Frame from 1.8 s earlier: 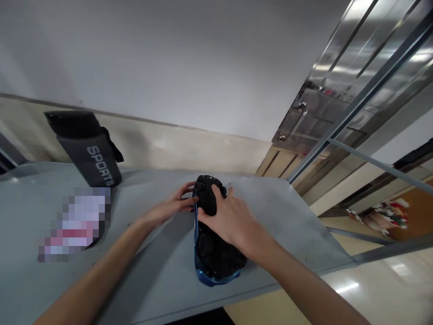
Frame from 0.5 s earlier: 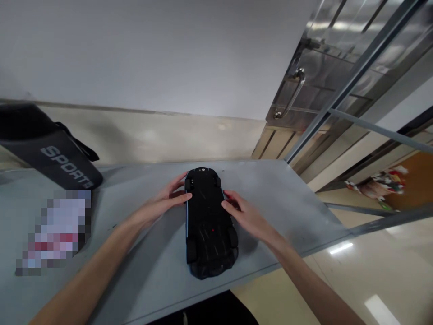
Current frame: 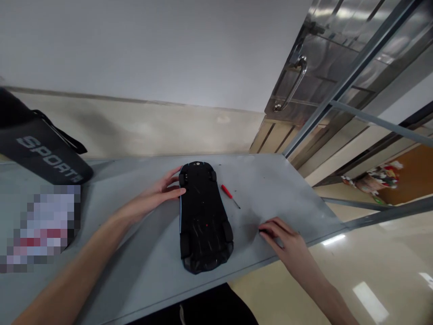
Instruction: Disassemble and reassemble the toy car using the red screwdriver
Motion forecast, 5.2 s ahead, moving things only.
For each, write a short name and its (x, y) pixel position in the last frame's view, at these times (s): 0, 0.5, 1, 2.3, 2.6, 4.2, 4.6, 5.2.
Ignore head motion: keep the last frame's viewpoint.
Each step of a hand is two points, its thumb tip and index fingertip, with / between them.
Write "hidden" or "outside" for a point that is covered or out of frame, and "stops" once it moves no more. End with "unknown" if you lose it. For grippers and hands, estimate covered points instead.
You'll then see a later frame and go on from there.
tiny dark screw: (260, 231) (249, 233) (211, 273) (210, 273) (210, 271) hidden hidden hidden
right hand: (264, 232)/(259, 234) (252, 230)/(253, 235) (226, 287)/(206, 279) (215, 271)/(218, 275) (213, 272)/(217, 279) (258, 241)/(250, 243) (243, 187)/(238, 193) (234, 190)/(234, 194)

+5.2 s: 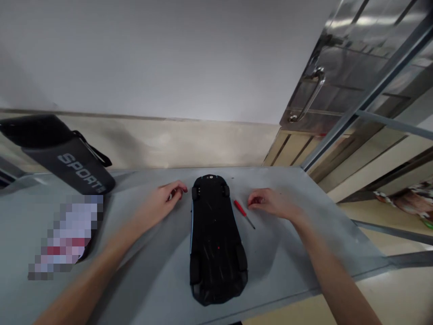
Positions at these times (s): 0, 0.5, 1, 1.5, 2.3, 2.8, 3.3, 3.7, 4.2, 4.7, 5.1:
tiny dark screw: (249, 207) (246, 197) (173, 239) hidden hidden hidden (174, 237) (190, 215) (192, 215) (188, 223) hidden
right hand: (249, 206)/(249, 210) (246, 196)/(249, 199) (197, 215)/(191, 222) (178, 242)/(179, 246) (181, 237)/(180, 241) (179, 241)/(173, 247) (179, 231)/(176, 239) (196, 212)/(192, 220) (195, 215)/(193, 217) (193, 220)/(192, 228) (197, 217)/(193, 221)

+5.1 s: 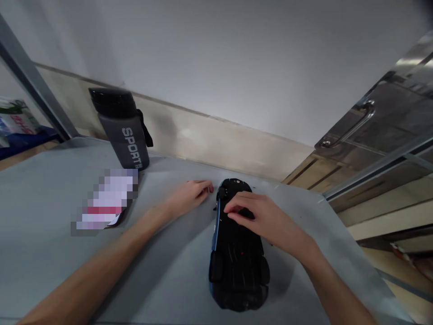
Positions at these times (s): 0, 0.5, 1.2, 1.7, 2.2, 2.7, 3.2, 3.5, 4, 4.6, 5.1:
red screwdriver: (263, 226) (263, 226) (263, 226) (263, 226) (263, 226) (263, 226) (263, 226) (263, 226) (263, 226) (263, 226) (269, 238)
left hand: (207, 191)/(212, 195) (223, 227)/(220, 223) (227, 210)/(222, 214) (226, 215)/(222, 217) (226, 219)/(222, 221) (226, 218)/(223, 221) (227, 219)/(222, 220) (226, 210)/(224, 213) (225, 218)/(221, 219) (226, 217)/(221, 219) (226, 217)/(220, 214)
right hand: (229, 214)/(226, 218) (269, 220)/(268, 226) (265, 197)/(260, 199) (265, 199)/(258, 201) (265, 200)/(259, 202) (264, 201)/(258, 203) (264, 202)/(257, 204) (264, 203)/(257, 204) (263, 204)/(256, 205) (263, 204)/(256, 205) (256, 213)/(253, 212)

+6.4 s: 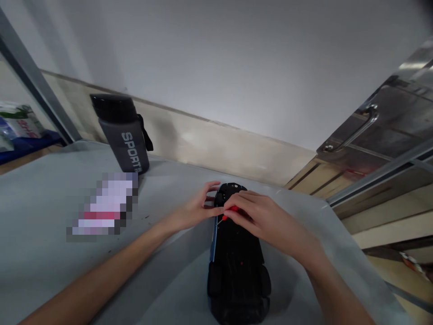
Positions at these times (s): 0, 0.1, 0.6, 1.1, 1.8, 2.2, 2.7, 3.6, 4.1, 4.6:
red screwdriver: (227, 217) (228, 217) (228, 217) (228, 218) (230, 213) (230, 214) (232, 214) (287, 199) (292, 197) (291, 198)
tiny dark screw: hidden hidden hidden hidden (190, 207) (192, 206) (194, 206) (260, 226) (262, 228) (262, 229)
left hand: (225, 210)/(224, 184) (226, 210)/(224, 184) (227, 209)/(224, 186) (227, 209)/(224, 187) (193, 194)/(194, 196) (191, 206)/(191, 207) (193, 206)/(192, 210) (263, 227)/(257, 230) (265, 228)/(260, 231) (265, 228)/(261, 232)
right hand: (225, 214)/(227, 219) (228, 213)/(230, 219) (226, 214)/(228, 220) (227, 214)/(226, 221) (221, 211)/(219, 217) (221, 212)/(218, 213) (223, 212)/(217, 214) (294, 187)/(284, 193) stops

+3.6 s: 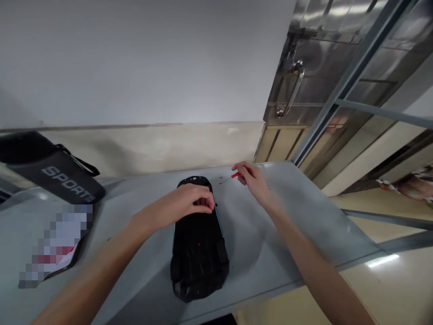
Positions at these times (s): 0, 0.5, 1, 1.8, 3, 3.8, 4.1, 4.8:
red screwdriver: (232, 177) (236, 174) (236, 174) (237, 173) (238, 174) (235, 176) (230, 178) (220, 199)
left hand: (215, 210)/(211, 214) (219, 210)/(216, 214) (219, 210)/(217, 214) (218, 209)/(217, 211) (219, 208)/(216, 212) (218, 203)/(215, 205) (185, 186)/(185, 175) (187, 200)/(183, 180)
right hand: (236, 164)/(234, 172) (239, 163)/(236, 170) (240, 162)/(237, 170) (242, 162)/(239, 169) (242, 163)/(239, 169) (238, 163)/(236, 170) (234, 164)/(232, 176) (216, 191)/(219, 201)

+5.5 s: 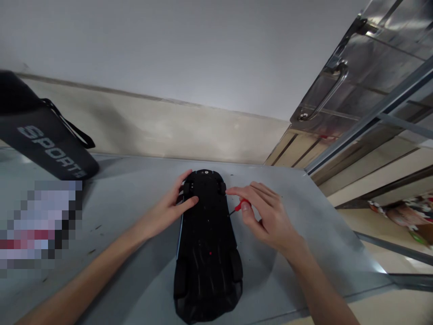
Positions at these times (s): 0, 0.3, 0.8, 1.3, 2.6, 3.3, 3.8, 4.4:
right hand: (243, 203)/(225, 197) (235, 202)/(227, 204) (238, 203)/(230, 205) (235, 210)/(227, 217) (231, 203)/(245, 206) (233, 202)/(243, 206) (234, 210)/(231, 210) (228, 206)/(238, 208)

